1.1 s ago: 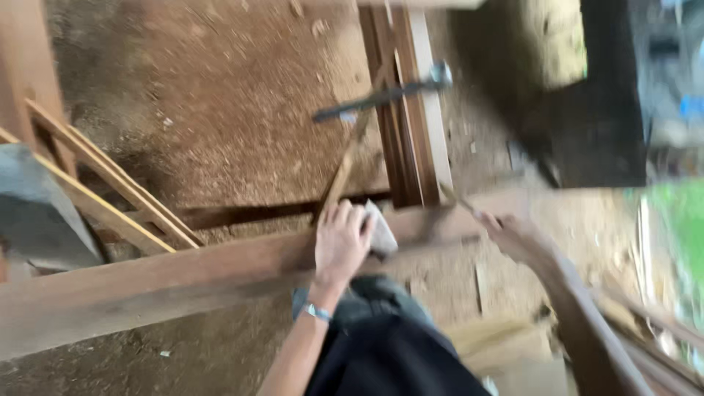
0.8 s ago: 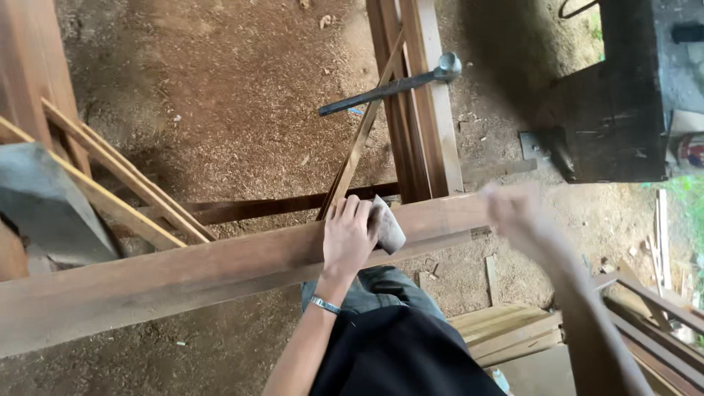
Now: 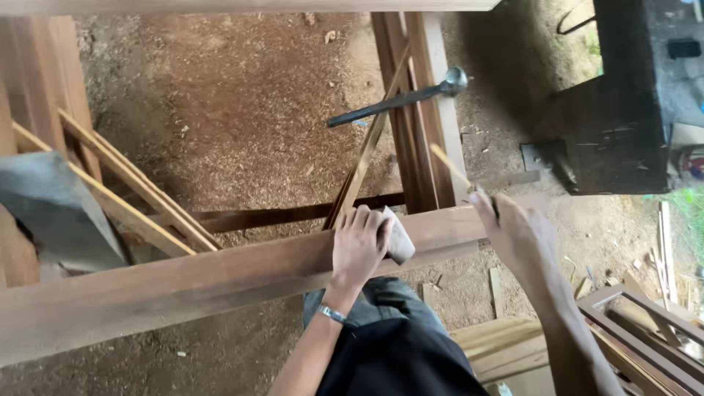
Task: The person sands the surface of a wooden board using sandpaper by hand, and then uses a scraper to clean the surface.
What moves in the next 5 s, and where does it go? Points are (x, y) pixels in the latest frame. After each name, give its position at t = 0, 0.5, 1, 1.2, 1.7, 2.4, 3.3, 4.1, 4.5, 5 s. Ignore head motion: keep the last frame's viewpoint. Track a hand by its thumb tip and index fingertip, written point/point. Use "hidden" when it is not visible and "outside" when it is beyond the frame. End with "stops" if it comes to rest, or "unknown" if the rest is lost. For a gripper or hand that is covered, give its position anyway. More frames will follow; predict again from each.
folded sandpaper sheet: (397, 235) (401, 240) (396, 237) (402, 245) (397, 230) (460, 228) (514, 281) (507, 276) (496, 278) (464, 267)
metal scraper with dark handle: (470, 187) (455, 204) (441, 222) (548, 230) (530, 271) (592, 301) (522, 252) (530, 309) (484, 303) (489, 284)
left hand: (390, 216)/(377, 220) (398, 225)/(385, 228) (392, 223)/(379, 223) (391, 222)/(379, 224) (394, 221)/(382, 219) (458, 224)/(450, 208) (527, 292)/(512, 267) (525, 287)/(491, 252) (480, 292)/(480, 298) (448, 278)/(453, 275)
right hand: (492, 216)/(498, 224) (522, 231)/(517, 210) (478, 224)/(485, 233) (525, 224)/(537, 246) (538, 269)/(514, 277) (588, 306)/(570, 300) (522, 274)/(507, 265) (529, 321)/(540, 309) (495, 329)/(502, 302) (499, 305)/(506, 280)

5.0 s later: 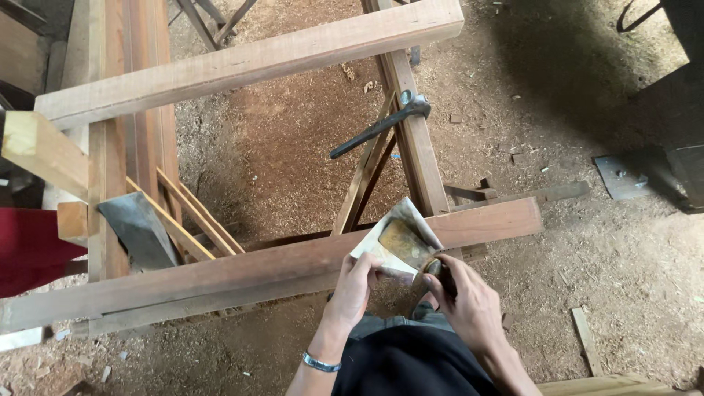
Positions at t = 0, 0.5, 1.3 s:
metal scraper with dark handle: (424, 257) (422, 261) (420, 282)
right hand: (431, 277)/(447, 254) (423, 282)/(437, 257) (424, 276)/(430, 263)

